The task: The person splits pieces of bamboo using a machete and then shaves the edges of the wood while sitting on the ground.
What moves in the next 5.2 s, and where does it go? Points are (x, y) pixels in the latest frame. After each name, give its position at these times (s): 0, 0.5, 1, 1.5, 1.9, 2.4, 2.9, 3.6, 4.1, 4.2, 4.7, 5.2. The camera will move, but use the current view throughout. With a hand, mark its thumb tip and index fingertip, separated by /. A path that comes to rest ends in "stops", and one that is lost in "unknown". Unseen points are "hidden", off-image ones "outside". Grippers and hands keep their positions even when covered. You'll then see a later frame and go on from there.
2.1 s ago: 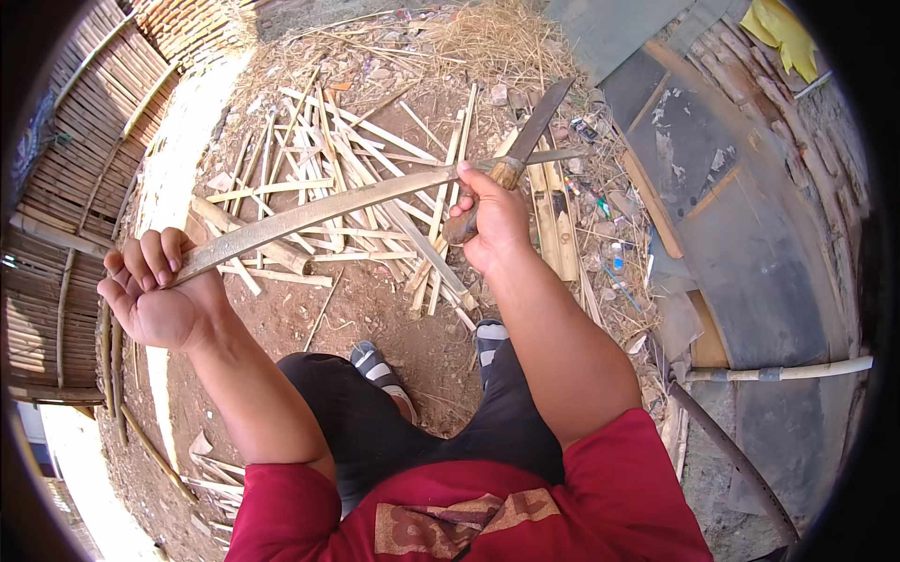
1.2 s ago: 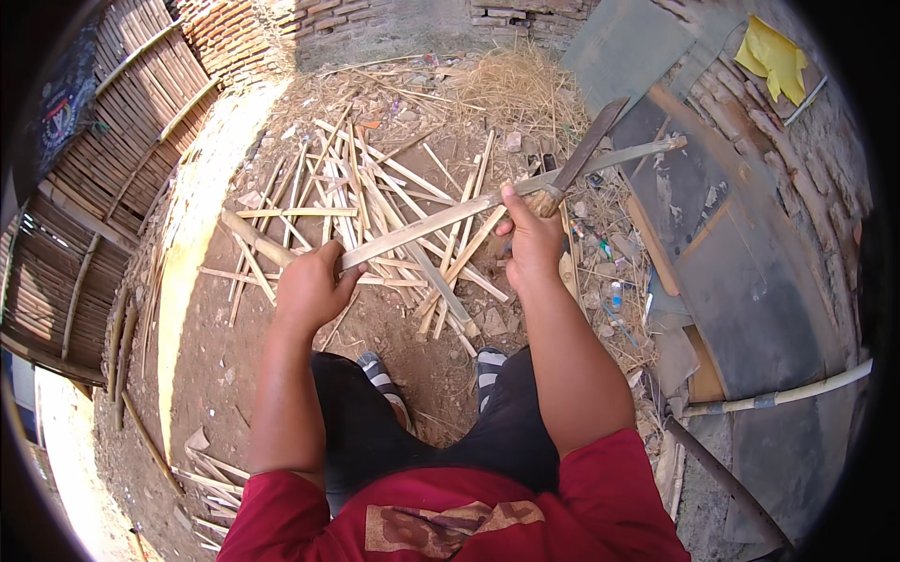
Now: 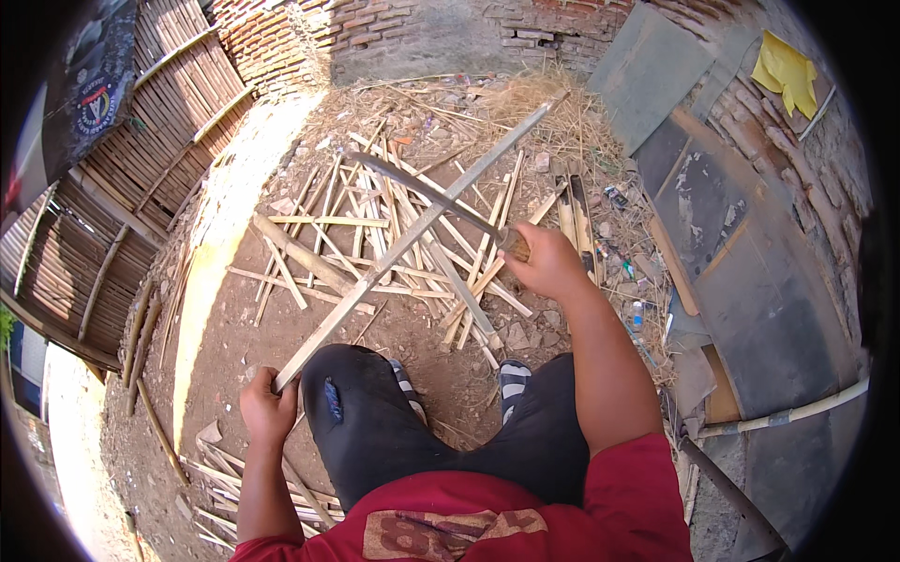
long bamboo strip: (415, 232) (399, 270) (382, 273) (365, 257) (382, 287) (378, 180) (454, 143) (479, 175) (501, 198) (500, 202) (490, 202) (488, 207)
machete with wooden handle: (443, 201) (483, 182) (522, 151) (464, 193) (438, 228) (536, 150) (519, 146) (424, 252) (424, 266) (436, 246) (465, 208) (488, 183)
left hand: (296, 378)/(279, 385) (283, 407)/(268, 415) (268, 425)/(254, 434) (255, 425)/(242, 435) (254, 432)/(243, 436) (261, 400)/(254, 411) (371, 266)/(353, 285) (394, 290)/(370, 299) (401, 291)/(379, 296) (401, 292)/(378, 297) (408, 292)/(379, 294) (400, 291)/(376, 295)
right hand: (505, 259)/(514, 240) (527, 244)/(533, 224) (546, 225)/(557, 211) (531, 252)/(535, 232) (512, 258)/(515, 238) (552, 231)/(561, 218) (546, 228)/(556, 211) (498, 274)/(503, 258) (502, 282)/(502, 264) (507, 278)/(512, 265) (513, 261)/(514, 242) (525, 245)/(534, 231)

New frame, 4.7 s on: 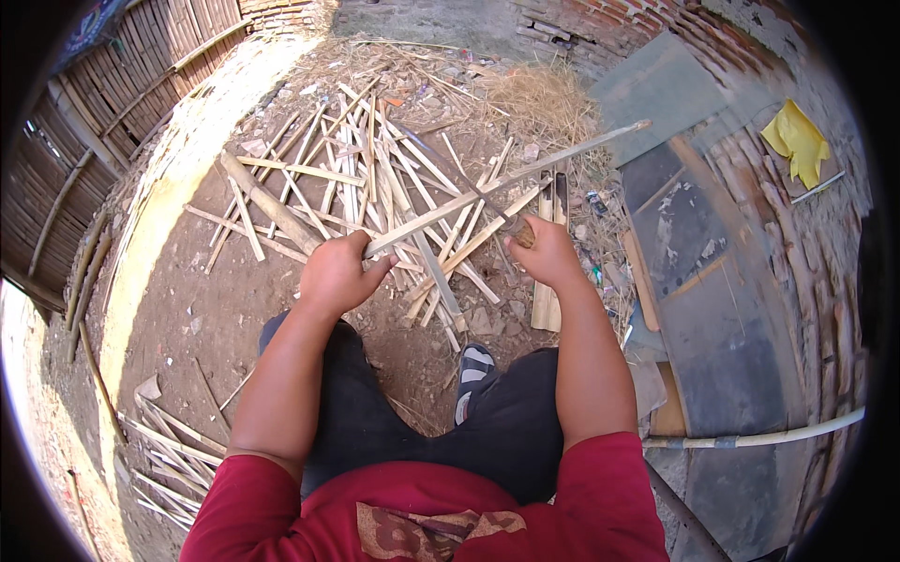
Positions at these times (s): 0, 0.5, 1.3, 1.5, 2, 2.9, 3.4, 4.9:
long bamboo strip: (499, 183) (495, 188) (503, 185) (501, 183) (507, 180) (515, 168) (501, 178) (506, 169)
machete with wooden handle: (467, 183) (495, 163) (427, 215) (497, 162) (482, 173) (380, 244) (400, 230) (473, 173)
left hand: (394, 262)/(360, 258) (385, 259)/(355, 259) (382, 255)/(352, 259) (375, 251)/(344, 254) (371, 245)/(347, 247) (381, 245)/(361, 249) (393, 263)/(366, 266) (388, 267)/(357, 269)
right hand: (506, 247)/(510, 228) (521, 233)/(531, 221) (500, 258)/(503, 239) (526, 234)/(534, 222) (527, 244)/(534, 227) (464, 267)/(469, 253) (478, 260)/(485, 246) (513, 238)/(522, 222)

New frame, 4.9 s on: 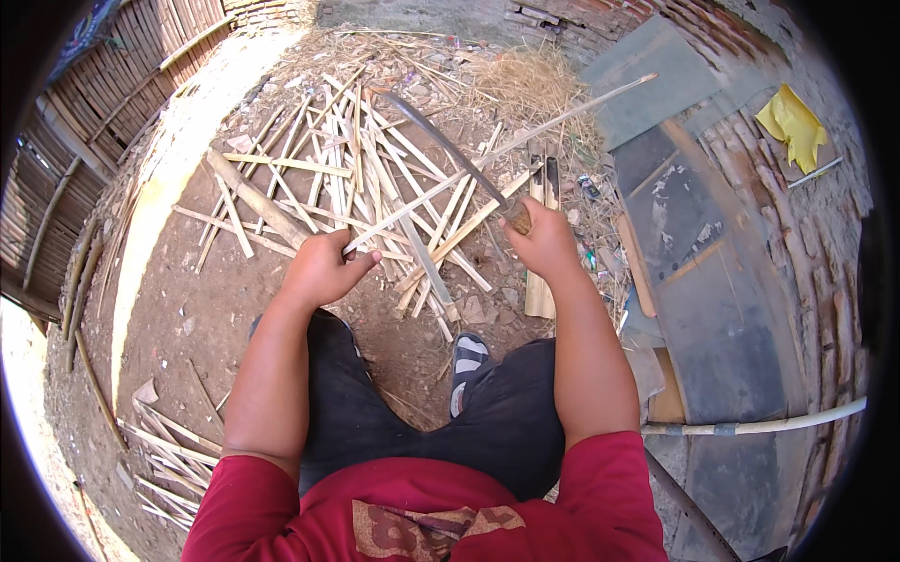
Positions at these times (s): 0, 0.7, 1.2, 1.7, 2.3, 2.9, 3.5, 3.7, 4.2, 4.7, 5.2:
long bamboo strip: (495, 155) (502, 170) (504, 169) (497, 144) (492, 159) (501, 170) (490, 159) (491, 171) (489, 178) (493, 180) (487, 158)
machete with wooden handle: (461, 159) (389, 239) (415, 202) (416, 192) (419, 199) (430, 194) (501, 143) (470, 159) (473, 160) (463, 163) (478, 151)
left hand: (376, 258)/(344, 262) (381, 256)/(354, 254) (381, 260)/(350, 259) (386, 256)/(353, 259) (362, 240)/(333, 249) (348, 239)/(330, 241) (342, 234)/(323, 235) (343, 237)/(324, 238) (343, 240)/(324, 239) (342, 240)/(323, 239) (335, 233)/(320, 232)
right hand: (504, 225)/(514, 209) (468, 258)/(477, 243) (484, 254)/(491, 231) (483, 249)/(490, 232) (494, 242)/(504, 229) (506, 241)/(515, 227) (529, 213)/(541, 205) (515, 228)/(524, 213) (516, 227)/(526, 210) (510, 228)/(521, 217) (518, 222)/(526, 205)

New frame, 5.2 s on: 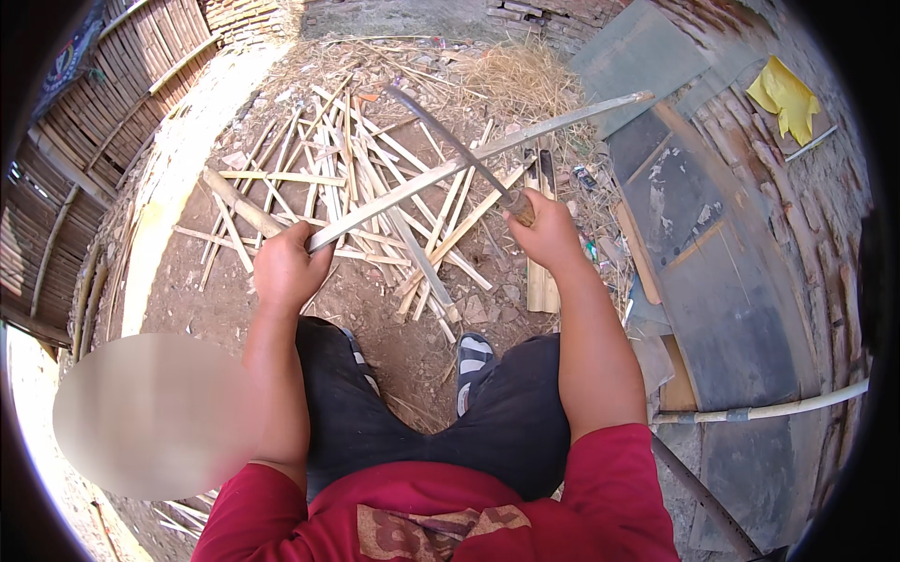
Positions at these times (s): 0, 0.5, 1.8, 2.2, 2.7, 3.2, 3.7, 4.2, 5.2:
long bamboo strip: (472, 157) (432, 203) (399, 253) (403, 253) (400, 251) (391, 239) (397, 243) stops
machete with wooden handle: (464, 152) (429, 172) (447, 180) (467, 162) (470, 161) (435, 177) (388, 234) (372, 273) (435, 182)
left hand: (326, 244)/(312, 244) (272, 328)/(254, 334) (292, 400)/(265, 407) (291, 397)/(265, 407) (288, 395)/(263, 407) (278, 394)/(262, 408) (280, 394)/(261, 408) (286, 397)/(261, 408) (288, 393)/(263, 405)
right hand: (509, 220)/(517, 202) (495, 233)/(497, 211) (487, 237)/(490, 224) (497, 225)/(507, 213) (496, 224)/(507, 213) (490, 237)/(499, 224) (466, 258)/(467, 234) (463, 281)/(465, 258) (487, 246)/(494, 221)

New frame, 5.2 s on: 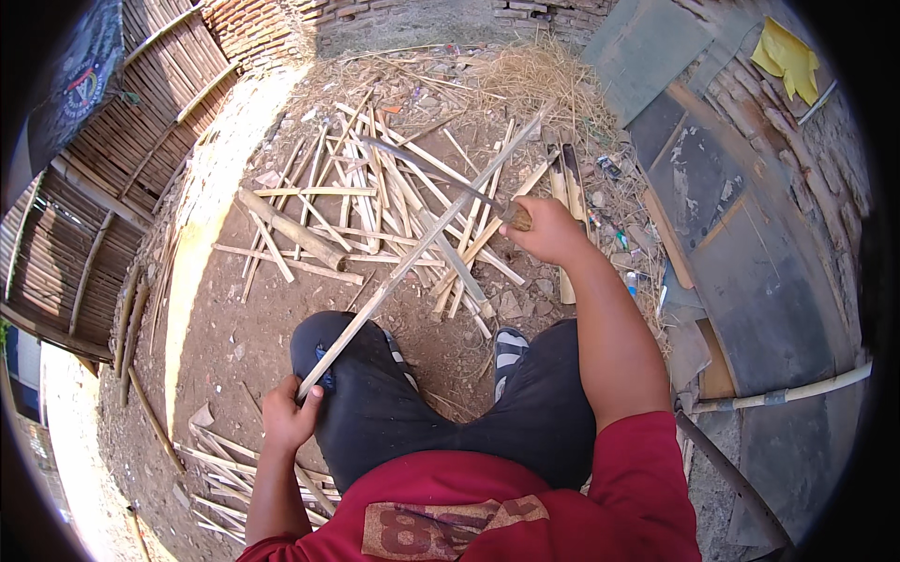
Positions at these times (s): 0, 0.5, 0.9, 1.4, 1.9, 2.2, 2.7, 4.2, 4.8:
machete with wooden handle: (450, 180) (481, 154) (449, 177) (424, 212) (398, 254) (470, 148) (471, 152) (411, 231) (426, 213)
left hand: (323, 386)/(300, 400) (323, 388)/(298, 400) (322, 388)/(299, 401) (322, 389)/(297, 402) (316, 385)/(299, 400) (315, 381)/(301, 396) (316, 408)/(305, 419) (326, 410)/(306, 417) (328, 409)/(304, 416)
right hand: (504, 236)/(510, 212) (513, 218)/(523, 198) (505, 229)/(513, 211) (489, 247)/(493, 235) (475, 259)/(479, 234) (515, 208)/(528, 196) (518, 212)/(525, 195) (485, 253)/(487, 235) (496, 245)/(497, 236)

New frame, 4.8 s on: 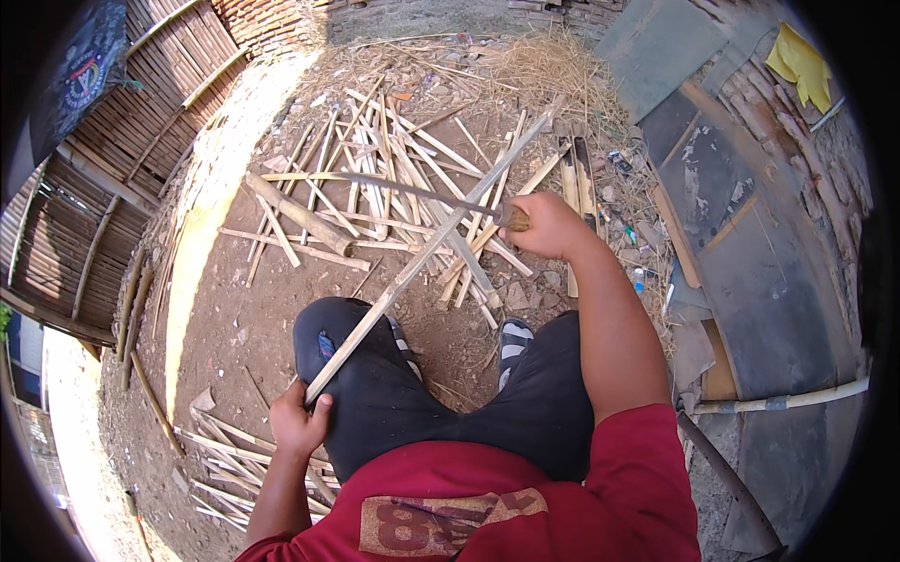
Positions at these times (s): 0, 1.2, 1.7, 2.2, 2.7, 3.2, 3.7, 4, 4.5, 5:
machete with wooden handle: (439, 198) (496, 141) (438, 194) (403, 271) (421, 230) (465, 162) (520, 133) (404, 277) (428, 215) (457, 174)
right hand: (509, 234)/(510, 224) (524, 207)/(534, 190) (503, 234)/(506, 213) (490, 265)/(485, 252) (494, 254)/(500, 236) (514, 226)/(523, 209) (532, 201)/(543, 187) (486, 273)/(484, 251) (494, 251)/(501, 230) (507, 234)/(516, 218)

